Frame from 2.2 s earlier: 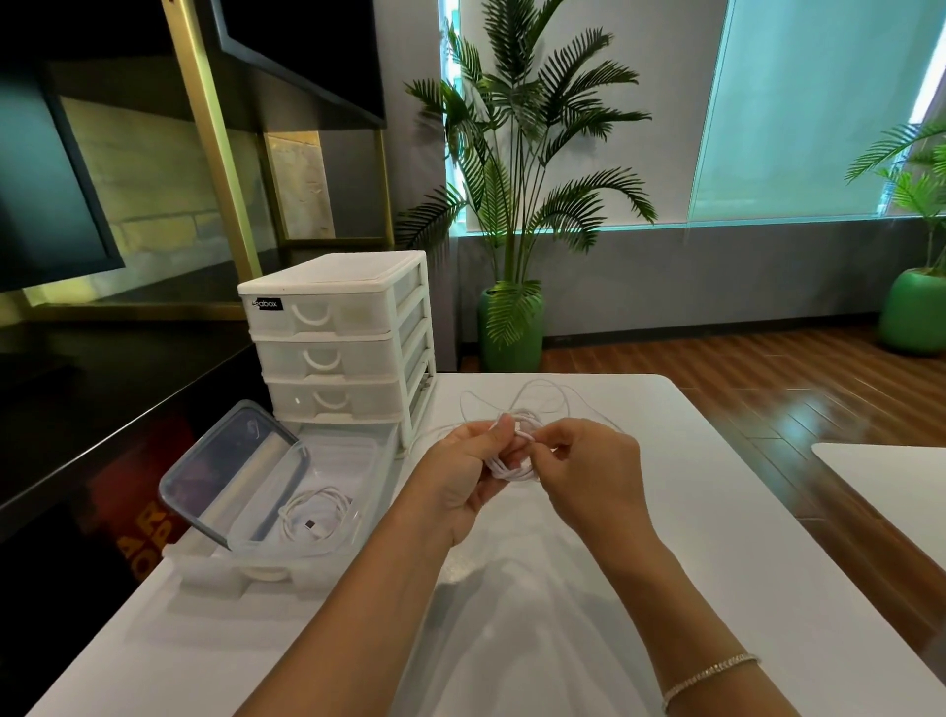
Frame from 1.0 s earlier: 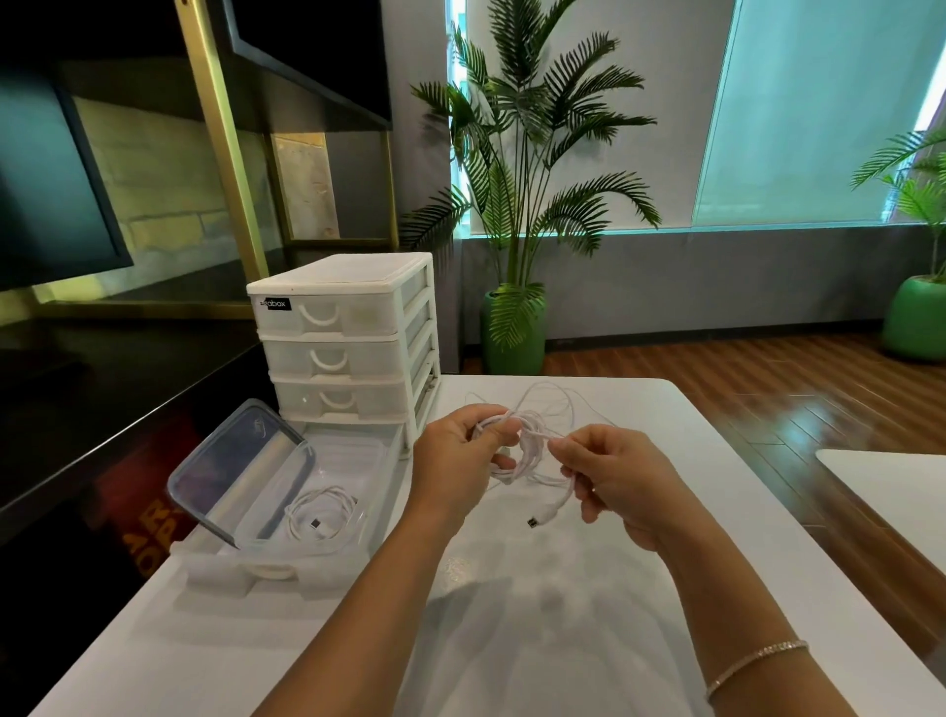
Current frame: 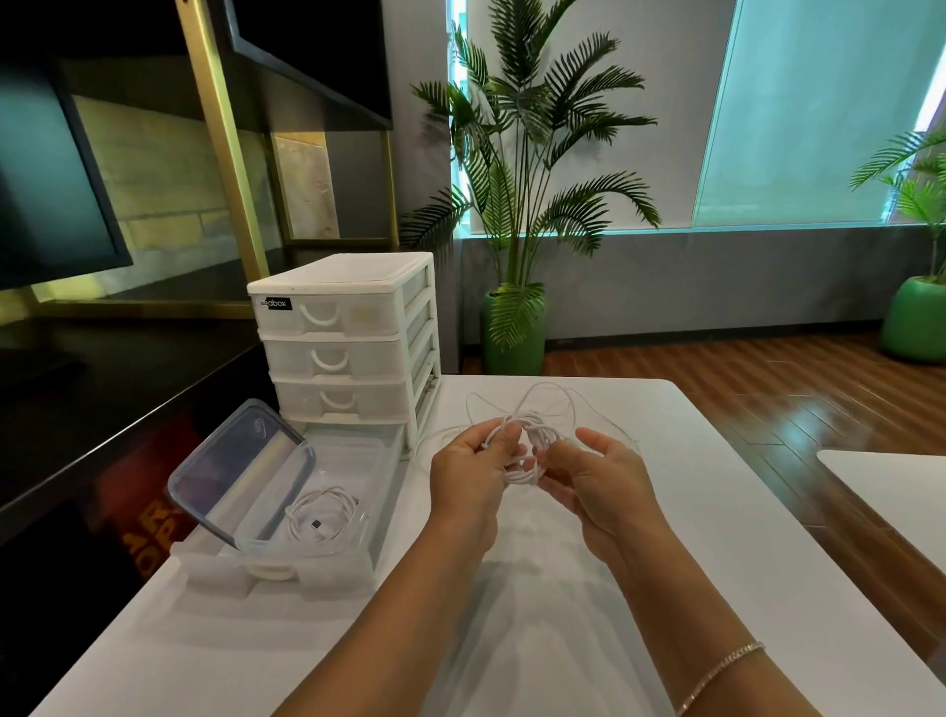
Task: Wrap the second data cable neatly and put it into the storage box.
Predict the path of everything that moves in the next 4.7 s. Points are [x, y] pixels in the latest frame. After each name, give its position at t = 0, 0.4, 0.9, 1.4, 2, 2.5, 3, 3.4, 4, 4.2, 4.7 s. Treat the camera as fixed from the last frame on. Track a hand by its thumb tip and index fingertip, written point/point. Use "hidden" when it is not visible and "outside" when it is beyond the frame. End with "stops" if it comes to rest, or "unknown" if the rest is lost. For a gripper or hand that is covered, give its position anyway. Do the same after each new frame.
short white data cable: [528, 449] [534, 446] [543, 450] [543, 448] [527, 422] [516, 425] [503, 428] [514, 426] [514, 424] [523, 430] [454, 417]
left hand: [516, 426]/[509, 417] [525, 417]/[521, 411] [527, 425]/[538, 435] [530, 424]/[537, 421] [517, 412]/[508, 401] [500, 413]/[501, 413] [488, 408]/[489, 408] [499, 407]/[507, 413] [507, 406]/[514, 418] [507, 396]/[526, 416] [421, 382]/[440, 421]
right hand: [528, 444]/[562, 422] [538, 437]/[580, 413] [548, 437]/[587, 406] [551, 439]/[581, 398] [521, 421]/[515, 430] [509, 456]/[509, 442] [500, 474]/[509, 469] [518, 458]/[520, 456] [533, 425]/[523, 428] [540, 423]/[529, 427] [483, 408]/[481, 412]

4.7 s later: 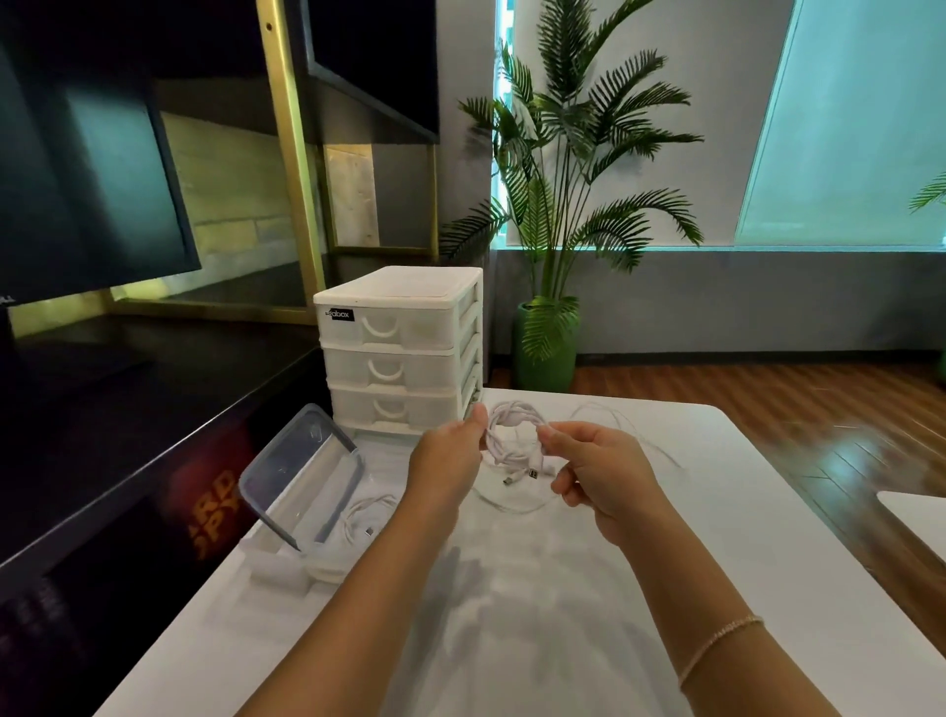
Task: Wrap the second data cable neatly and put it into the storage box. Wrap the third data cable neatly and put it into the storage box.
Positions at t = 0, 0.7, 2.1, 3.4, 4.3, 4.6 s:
short white data cable: [514, 438] [379, 460] [395, 474] stops
long white data cable: [569, 451] [569, 451] [569, 451] [585, 393] [589, 357] [594, 331]
left hand: [476, 398]/[491, 437] [360, 397]/[365, 403] [502, 406]/[508, 411] [552, 334]/[572, 341] [561, 341]/[587, 351] [531, 344]/[551, 348]
right hand: [538, 428]/[535, 432] [401, 443]/[408, 460] [580, 472]/[584, 467] [616, 435]/[614, 426] [618, 337]/[601, 353] [622, 237]/[611, 229]

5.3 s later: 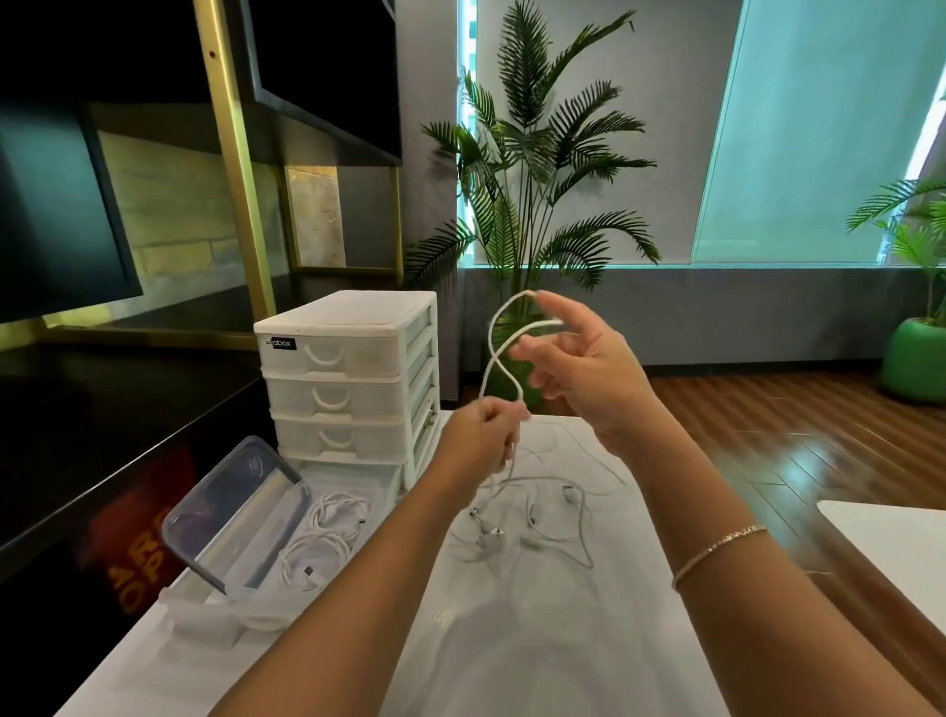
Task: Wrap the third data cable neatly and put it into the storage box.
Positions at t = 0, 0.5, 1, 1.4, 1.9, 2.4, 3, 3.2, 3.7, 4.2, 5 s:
long white data cable: [510, 384] [487, 385] [496, 380] [538, 400] [522, 374] [510, 347] [539, 423] [551, 439] [606, 532] [616, 542] [602, 546]
left hand: [523, 405]/[533, 420] [488, 317]/[509, 324] [467, 316]/[491, 326] [537, 378]/[533, 395] [524, 337]/[540, 349] [505, 293]/[527, 305] [527, 385]/[535, 402] [550, 404]/[557, 424] [590, 445]/[578, 474] [551, 423]/[539, 440] [488, 392]/[493, 397]
right hand: [524, 335]/[530, 294] [517, 451]/[501, 446] [556, 363]/[544, 372] [559, 291]/[544, 287] [531, 429]/[541, 393] [549, 374]/[538, 383] [595, 469]/[604, 453] [592, 469]/[598, 461] [633, 398]/[626, 390] [568, 415]/[568, 422] [599, 438]/[594, 444]

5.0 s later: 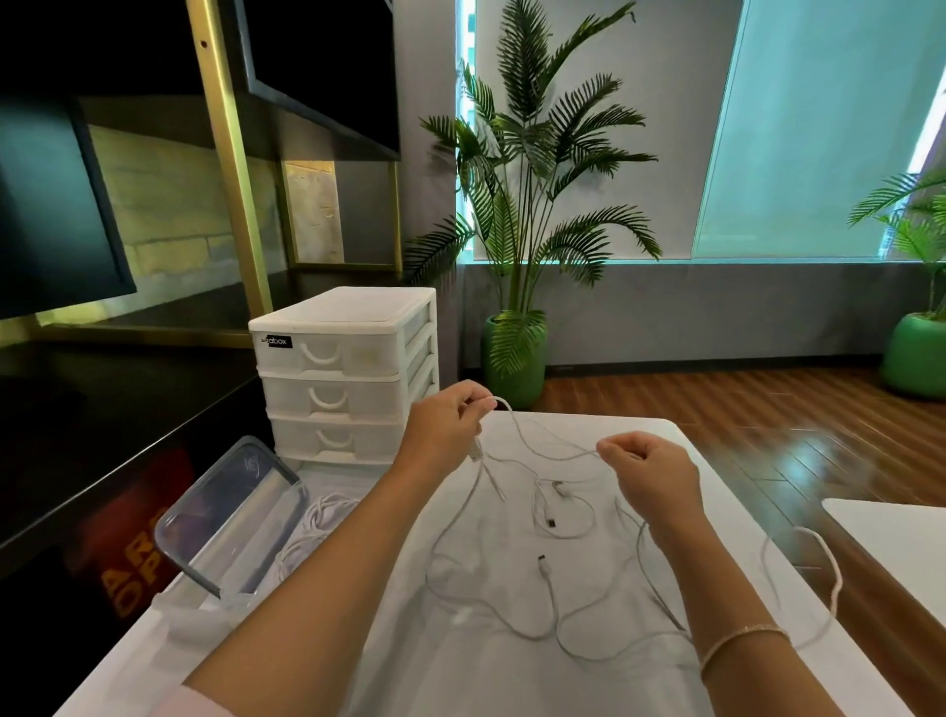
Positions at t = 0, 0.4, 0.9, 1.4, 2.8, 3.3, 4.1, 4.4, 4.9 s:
long white data cable: [606, 547] [584, 569] [563, 571] [546, 570] [551, 572] [549, 572] [528, 547] [524, 556] [530, 565]
left hand: [489, 390]/[494, 395] [510, 393]/[509, 414] [489, 433]/[522, 439] [488, 457]/[509, 440] [522, 464]/[539, 520] [522, 466]/[541, 520] [441, 431]/[487, 420] [473, 439]/[501, 433] [531, 467]/[537, 439]
right hand: [602, 436]/[597, 443] [536, 441]/[545, 448] [523, 460]/[520, 483] [501, 496]/[503, 520] [539, 455]/[530, 471] [544, 450]/[540, 463] [502, 484]/[501, 472] [504, 511]/[505, 521] [517, 525]/[519, 537]

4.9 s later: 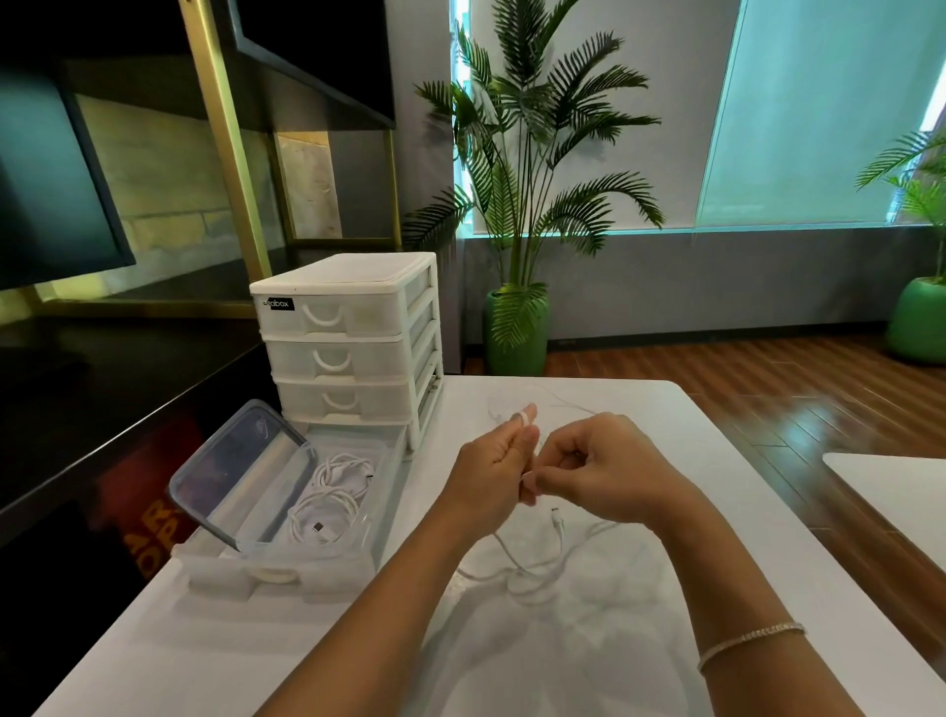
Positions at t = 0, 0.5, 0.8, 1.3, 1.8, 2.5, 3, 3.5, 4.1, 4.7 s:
long white data cable: [535, 510] [559, 510] [545, 502] [532, 509] [539, 508] [564, 523] [533, 479] [511, 485] [507, 463] [484, 468]
left hand: [534, 417]/[540, 393] [524, 428]/[535, 477] [505, 404]/[511, 448] [451, 388]/[462, 413] [440, 387]/[468, 379] [540, 424]/[547, 426] [518, 403]/[523, 447] [501, 399]/[509, 445] [469, 387]/[456, 438] [407, 382]/[438, 365]
right hand: [522, 472]/[523, 483] [547, 420]/[550, 422] [558, 400]/[554, 401] [531, 433]/[528, 433] [518, 494]/[510, 487] [536, 450]/[548, 455] [560, 408]/[578, 433] [579, 391]/[595, 421] [594, 363]/[565, 381] [551, 392]/[548, 388]

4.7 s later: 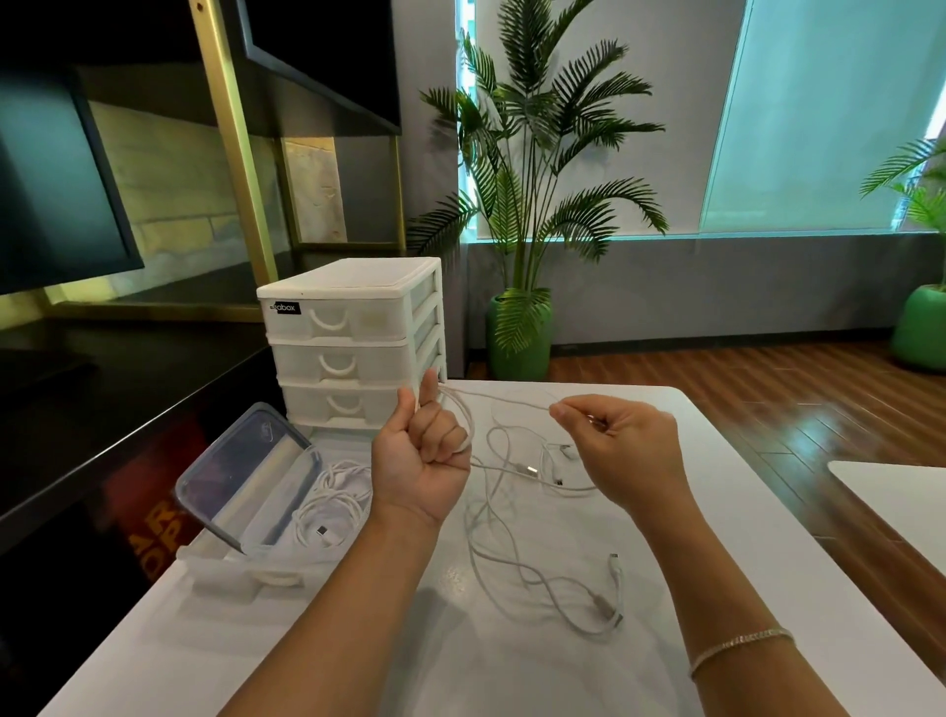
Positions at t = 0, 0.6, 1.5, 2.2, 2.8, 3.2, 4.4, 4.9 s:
long white data cable: [488, 473] [498, 481] [523, 479] [512, 456] [517, 463] [513, 456] [499, 469] [507, 456]
left hand: [412, 387]/[443, 370] [489, 380]/[494, 353] [507, 401]/[507, 462] [460, 377]/[445, 436] [477, 374]/[483, 447] [472, 384]/[449, 445] [482, 391]/[493, 441] [508, 399]/[493, 461]
right hand: [555, 398]/[552, 394] [485, 449]/[483, 437] [522, 407]/[530, 413] [512, 406]/[491, 409] [527, 400]/[512, 431] [508, 403]/[492, 427] [475, 427]/[478, 450] [552, 368]/[542, 389]

